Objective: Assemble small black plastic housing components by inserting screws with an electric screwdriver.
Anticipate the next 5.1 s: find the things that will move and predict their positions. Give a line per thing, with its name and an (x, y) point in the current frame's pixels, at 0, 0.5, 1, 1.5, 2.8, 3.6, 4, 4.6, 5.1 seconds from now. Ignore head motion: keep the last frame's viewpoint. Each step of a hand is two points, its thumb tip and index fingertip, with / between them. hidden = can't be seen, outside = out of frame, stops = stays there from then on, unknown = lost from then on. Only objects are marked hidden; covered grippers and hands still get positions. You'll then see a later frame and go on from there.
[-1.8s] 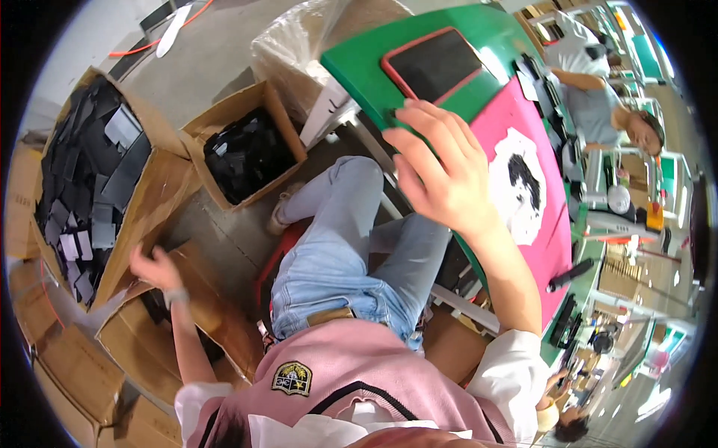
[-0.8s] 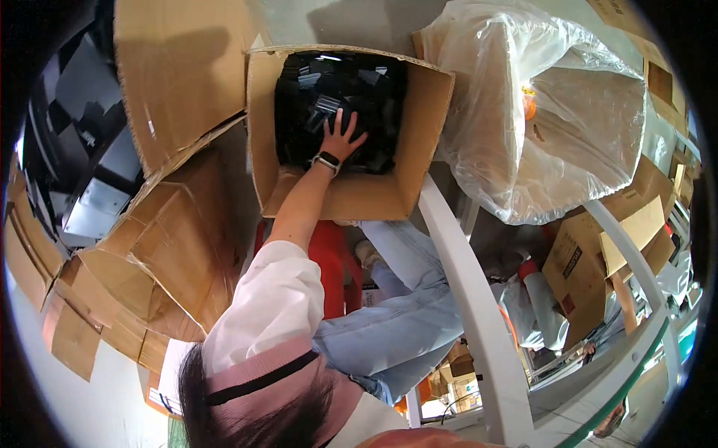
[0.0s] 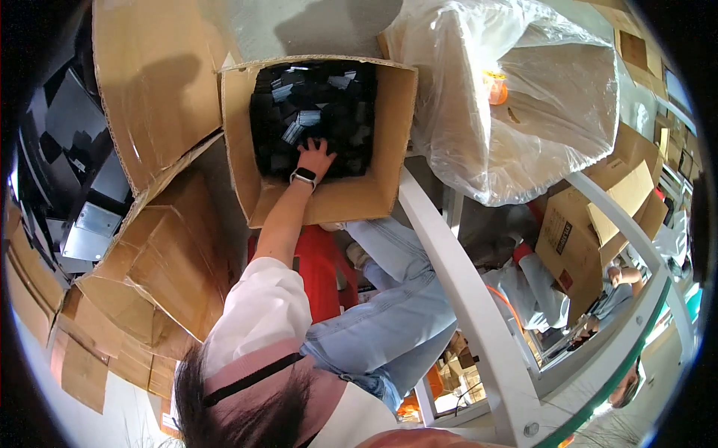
black hinged plastic housing: hidden hidden (539, 409) (539, 409) (555, 393) outside (531, 442) (519, 431) (484, 432)
bunch of small black ribbed plastic plates: hidden (307, 142) (292, 172) outside (544, 414) stops
small black plastic cover plate: hidden hidden hidden hidden (515, 426) (521, 409) (531, 430) (521, 434) (486, 434)
left hand: (328, 158)/(332, 153) (313, 152)/(318, 137) (318, 168)/(314, 142) outside (538, 426)/(542, 421) outside/(558, 439) (541, 446)/(541, 435) (521, 442)/(528, 430) (499, 435)/(507, 431)
right hand: (475, 403)/(506, 393) outside outside (507, 438)/(514, 440) (549, 386)/(546, 387) (518, 403)/(521, 400) (530, 427)/(538, 418) (521, 436)/(529, 433) (508, 433)/(509, 431)

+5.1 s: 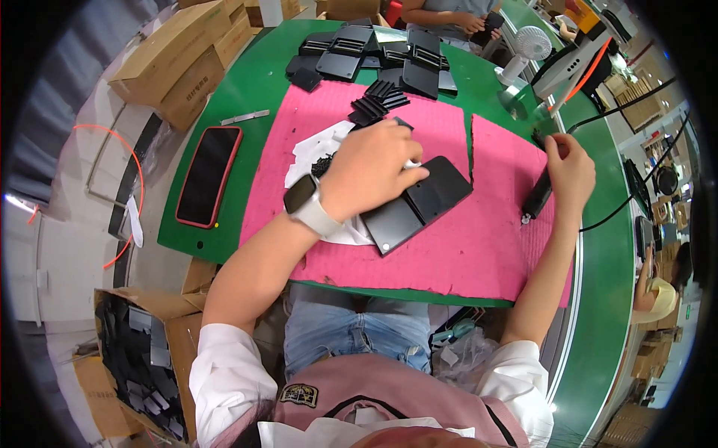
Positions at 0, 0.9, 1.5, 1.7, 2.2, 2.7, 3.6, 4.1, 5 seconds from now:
black electric screwdriver: (544, 183) (557, 152) (561, 195) (557, 196) (558, 189) (550, 172) (561, 194) (557, 184) (560, 197)
left hand: (422, 176)/(411, 162) (389, 148)/(382, 147) (430, 212)/(428, 208) (429, 217)/(426, 211) (418, 167)/(409, 154) (410, 181)/(398, 176) (400, 167)/(383, 155) (357, 153)/(354, 146) (439, 209)/(438, 206)
right hand: (550, 138)/(557, 137) (558, 128)/(547, 126) (621, 197)/(597, 144) (615, 195)/(591, 145) (591, 193)/(549, 138) (512, 169)/(501, 138) (592, 194)/(564, 149) (582, 184)/(550, 147) (617, 197)/(593, 154)

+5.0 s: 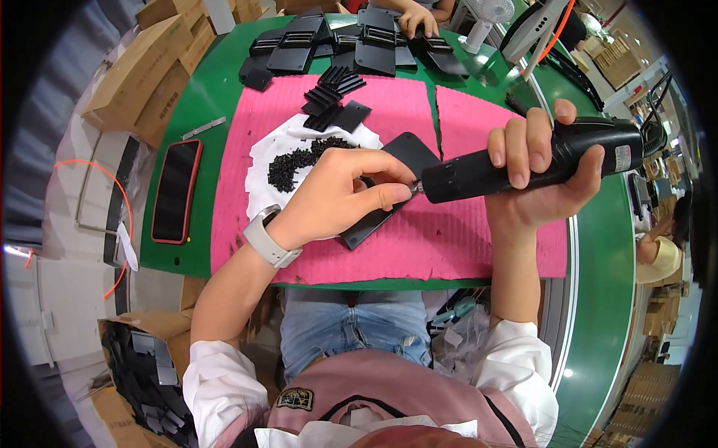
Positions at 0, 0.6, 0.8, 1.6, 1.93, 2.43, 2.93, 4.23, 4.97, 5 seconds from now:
black electric screwdriver: (536, 159) (552, 165) (551, 165) (495, 101) (469, 94) (445, 107) (436, 96) (500, 128) (516, 132) (516, 132)
black hinged plastic housing: (376, 40) (376, 40) (376, 40) (376, 40) (376, 40) (376, 40) (376, 40) (376, 40) (361, 35) (357, 34)
left hand: (403, 190)/(403, 187) (394, 173)/(397, 174) (401, 196)/(402, 189) (363, 146)/(356, 143) (375, 170)/(370, 154) (376, 172)/(366, 159) (374, 175)/(363, 169) (188, 444)/(190, 447) (142, 274)/(140, 261) (158, 227)/(158, 210)
right hand: (605, 152)/(569, 104) (623, 163)/(586, 112) (620, 165)/(585, 112) (504, 84)/(453, 49) (467, 83)/(433, 52) (483, 88)/(441, 57) (429, 88)/(411, 70) (493, 101)/(519, 78) (356, 57)/(382, 32) (352, 63)/(378, 35)

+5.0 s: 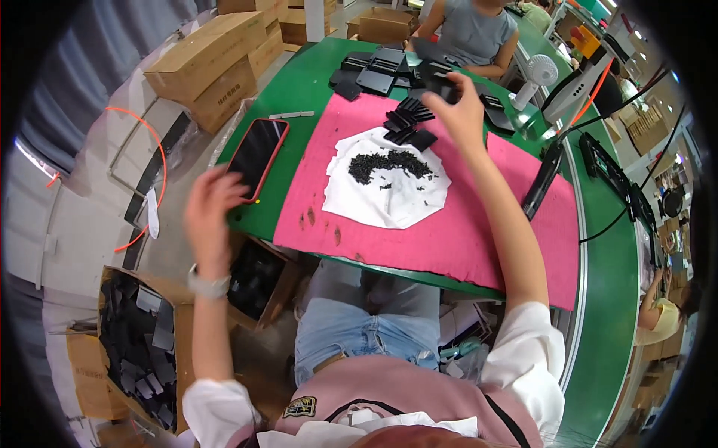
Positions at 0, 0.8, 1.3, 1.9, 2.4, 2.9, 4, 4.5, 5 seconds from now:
black electric screwdriver: (543, 179) (543, 179) (543, 179) (543, 179) (543, 179) (543, 179) (571, 107) (565, 119) (551, 115)
black hinged plastic housing: (436, 74) (380, 122) (398, 129) (405, 134) (461, 186) (457, 191) stops
small black plastic cover plate: (422, 140) (426, 144) (458, 143) (409, 135) (465, 182) (463, 187) stops
left hand: (226, 183)/(227, 169) (369, 103)/(377, 104) (391, 120)/(393, 113) (407, 135)/(402, 120) (393, 152)/(388, 144) (391, 156)/(390, 149) (434, 161)/(434, 158) (439, 172)/(436, 166) (434, 172)/(429, 166)
right hand: (428, 96)/(449, 78) (435, 158)/(432, 144) (458, 134)/(466, 137) (427, 134)/(442, 125) (476, 172)/(473, 180) (489, 173)/(491, 186) (589, 87)/(562, 57) (595, 117)/(560, 84) (568, 103)/(539, 81)

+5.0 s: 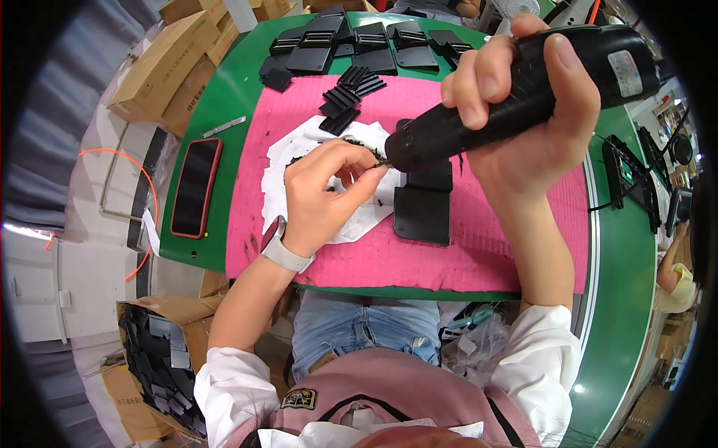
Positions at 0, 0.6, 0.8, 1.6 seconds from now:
black electric screwdriver: (522, 95) (485, 80) (484, 80) (468, 84)
left hand: (380, 171)/(371, 165) (390, 178)/(385, 175) (401, 176)/(396, 179) (410, 177)/(400, 183)
right hand: (563, 53)/(500, 17) (464, 46)/(450, 36) (461, 48)/(447, 42) (425, 75)/(426, 73)

